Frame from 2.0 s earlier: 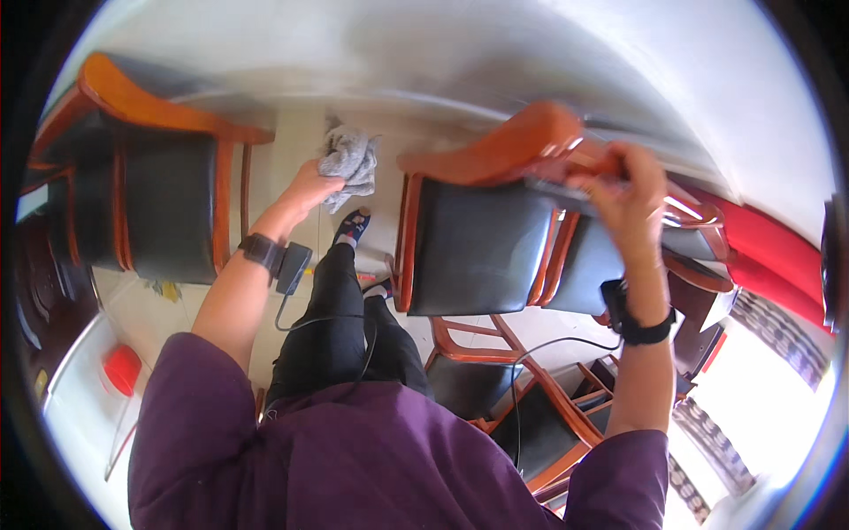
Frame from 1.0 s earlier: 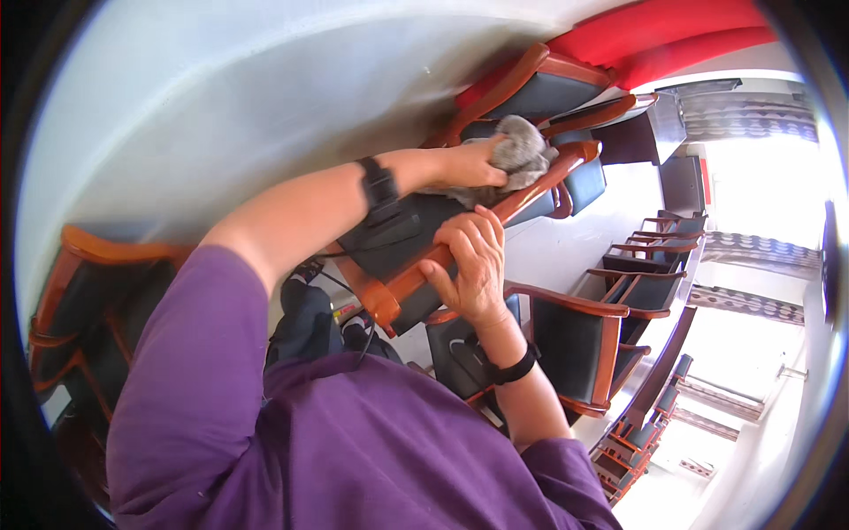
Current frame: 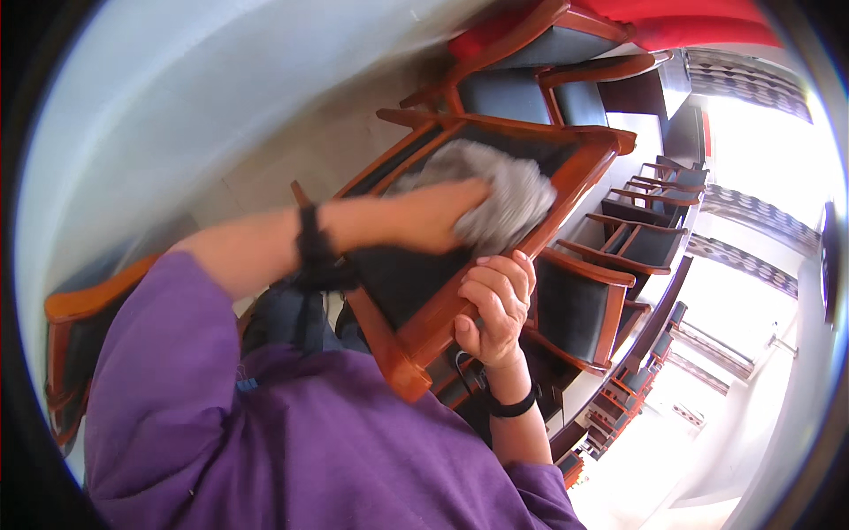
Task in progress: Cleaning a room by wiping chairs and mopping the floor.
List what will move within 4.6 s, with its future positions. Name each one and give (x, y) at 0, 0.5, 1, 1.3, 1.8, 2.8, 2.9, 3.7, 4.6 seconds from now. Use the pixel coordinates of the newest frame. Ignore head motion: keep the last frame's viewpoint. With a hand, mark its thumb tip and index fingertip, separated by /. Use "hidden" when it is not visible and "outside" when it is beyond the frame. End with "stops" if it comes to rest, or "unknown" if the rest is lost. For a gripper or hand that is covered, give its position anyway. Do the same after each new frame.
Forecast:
grey cleaning cloth: (494, 196) (451, 212) (461, 218) (561, 142) (558, 135) (581, 144) (582, 140) (456, 116) (494, 144)
wooden chair with black padding: (458, 225) (453, 241) (451, 243) (455, 238) (468, 225) (480, 223) (477, 223) (464, 207) (451, 229)
left hand: (468, 234)/(491, 202) (396, 254)/(419, 238) (437, 248)/(458, 202) (547, 170)/(562, 122) (543, 162)/(554, 116) (549, 159)/(564, 135) (553, 159)/(570, 136) (464, 129)/(468, 122) (472, 175)/(482, 158)
right hand: (454, 310)/(468, 290) (458, 308)/(468, 287) (460, 305)/(468, 286) (458, 306)/(463, 289) (457, 310)/(460, 289) (474, 314)/(472, 296) (473, 315)/(471, 297) (470, 303)/(465, 283) (481, 311)/(470, 289)

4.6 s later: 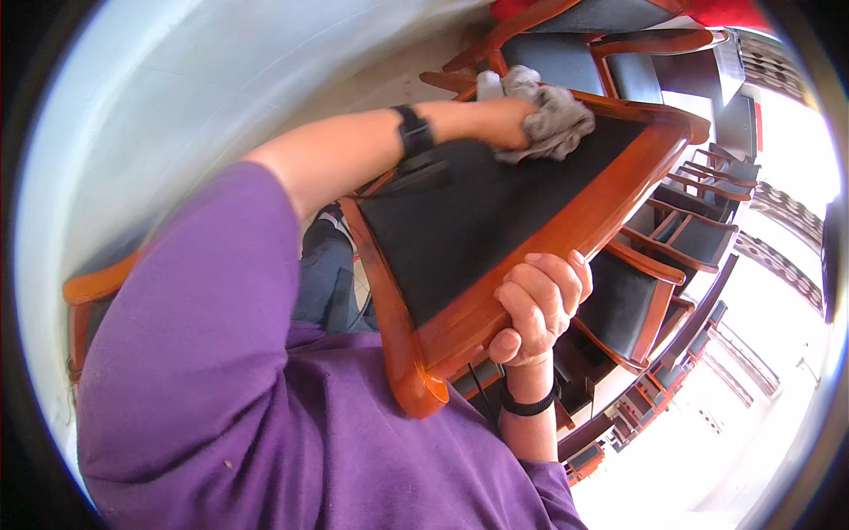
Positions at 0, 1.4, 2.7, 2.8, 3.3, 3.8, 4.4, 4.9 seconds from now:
grey cleaning cloth: (547, 119) (461, 242) (482, 65) (494, 59) (316, 175) (231, 245) (277, 340) (291, 359)
wooden chair with black padding: (484, 219) (499, 189) (490, 198) (486, 201) (474, 185) (442, 161) (422, 167) (405, 163)
left hand: (520, 152)/(532, 133) (418, 288)/(445, 261) (469, 93)/(475, 73) (475, 80)/(482, 67) (298, 195)/(303, 175) (231, 258)/(230, 247) (280, 368)/(272, 353) (290, 377)/(286, 368)
right hand: (508, 323)/(501, 291) (510, 314)/(505, 279) (485, 298)/(484, 272) (480, 298)/(480, 270) (450, 272)/(459, 242) (368, 208)/(393, 155) (374, 213)/(371, 163) (341, 172)/(326, 126)

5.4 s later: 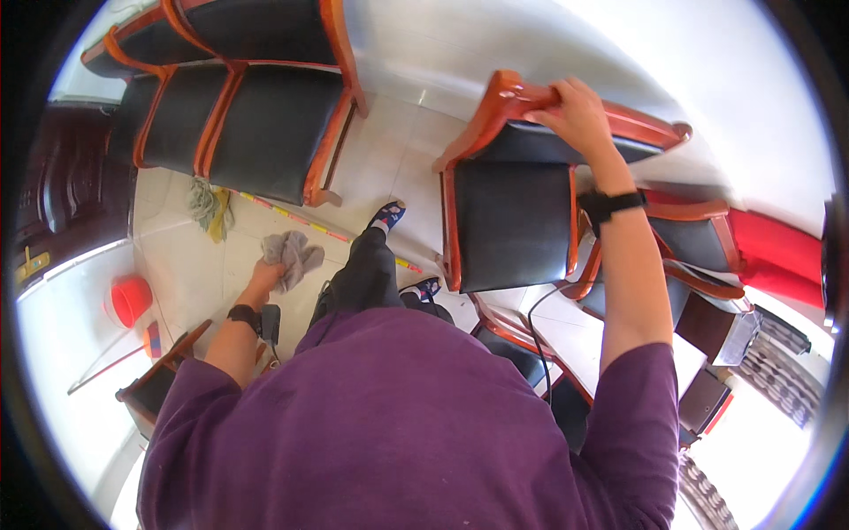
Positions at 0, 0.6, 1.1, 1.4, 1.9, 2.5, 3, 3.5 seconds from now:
grey cleaning cloth: (292, 257) (323, 226) (536, 328) (520, 387) (511, 383) stops
wooden chair with black padding: (524, 185) (516, 174) (516, 174) (516, 174) (516, 174) (490, 164) (466, 143) (458, 131)
left hand: (282, 269)/(281, 260) (325, 245)/(330, 232) (490, 262)/(495, 243) (436, 172)/(424, 160) (499, 73)/(457, 31) (479, 25)/(475, 16) outside (450, 14)/outside
right hand: (533, 113)/(552, 92) (459, 229)/(491, 182) (529, 363)/(549, 350) (503, 382)/(517, 381) (492, 296)/(489, 296) (489, 276)/(475, 264) (424, 241)/(407, 236) (410, 228)/(391, 227)

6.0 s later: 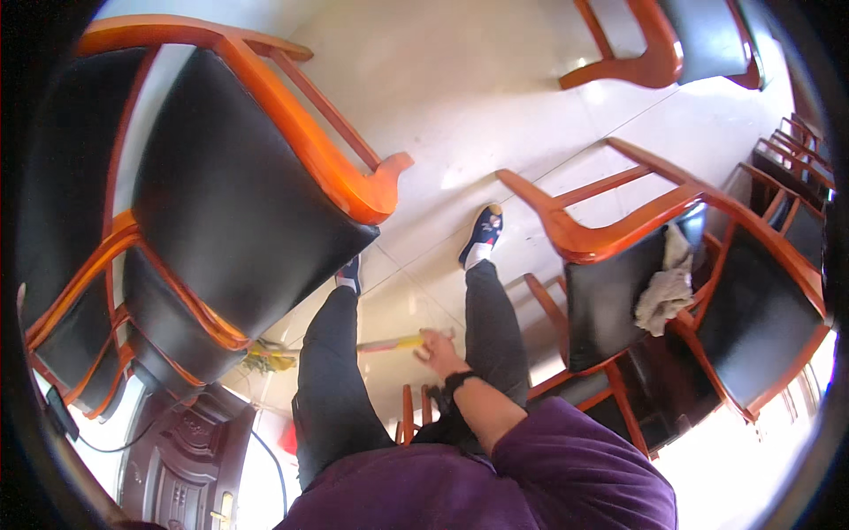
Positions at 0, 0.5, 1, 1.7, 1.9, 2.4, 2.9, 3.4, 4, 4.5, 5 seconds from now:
string mop with colorful handle: (378, 346) (349, 362) (342, 351) (299, 423) (291, 445) (290, 494) (277, 506) (237, 475) (265, 478) (258, 479) (245, 503)
right hand: (425, 329)/(424, 329) (444, 389)/(449, 389) (468, 357)/(464, 345) (219, 323)/(229, 315) (199, 403)/(205, 392) (256, 437)/(262, 429) (251, 469)/(255, 462) (246, 490)/(252, 487) (247, 470)/(248, 468) (244, 467)/(251, 467) (226, 438)/(228, 436)

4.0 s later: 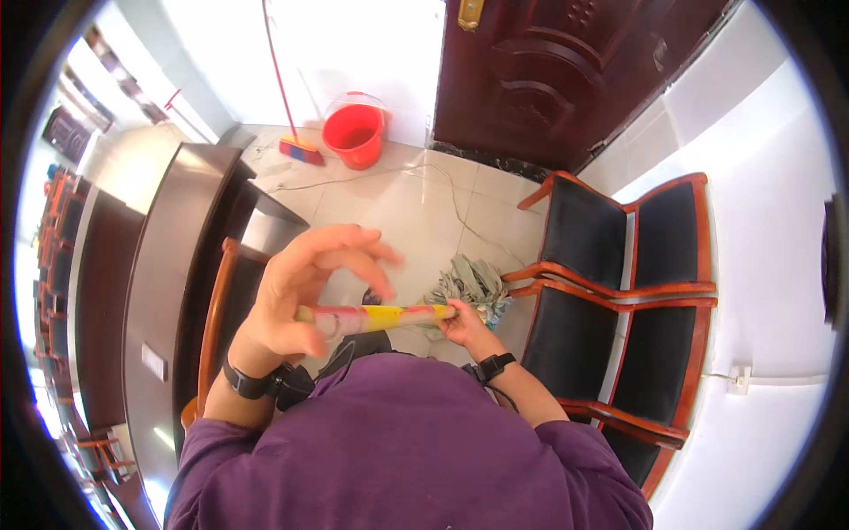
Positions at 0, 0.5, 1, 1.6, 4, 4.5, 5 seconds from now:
string mop with colorful handle: (418, 314) (420, 211) (468, 130) (534, 301) (471, 423) (450, 399) (452, 320)
left hand: (318, 365)/(368, 261) (353, 81)/(366, 134) (409, 84)/(442, 126) (540, 109)/(543, 148) outside (403, 440)/(413, 407) (464, 375)/(453, 355)
right hand: (451, 298)/(449, 303) (455, 256)/(442, 263) (487, 388)/(484, 387) (403, 459)/(402, 455) (467, 438)/(465, 433) (461, 393)/(457, 388) (447, 294)/(447, 291)

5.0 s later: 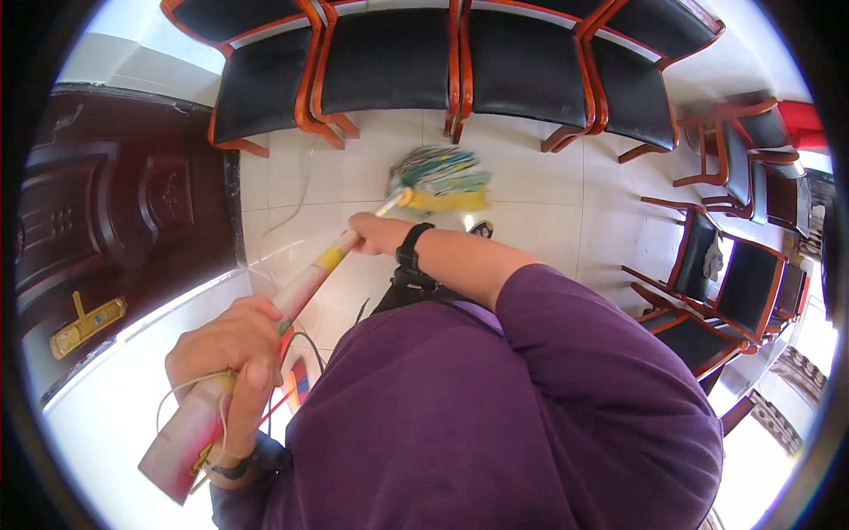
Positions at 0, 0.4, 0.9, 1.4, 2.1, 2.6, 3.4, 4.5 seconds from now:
string mop with colorful handle: (345, 244) (284, 282) (258, 276) (323, 254) (283, 290) (268, 308) (271, 327) (434, 276)
right hand: (351, 223)/(350, 223) (275, 262)/(276, 264) (265, 242)/(273, 242) (350, 218)/(352, 227) (349, 237)/(346, 244) (272, 267)/(275, 268) (291, 290)/(290, 290) (391, 205)/(386, 207)

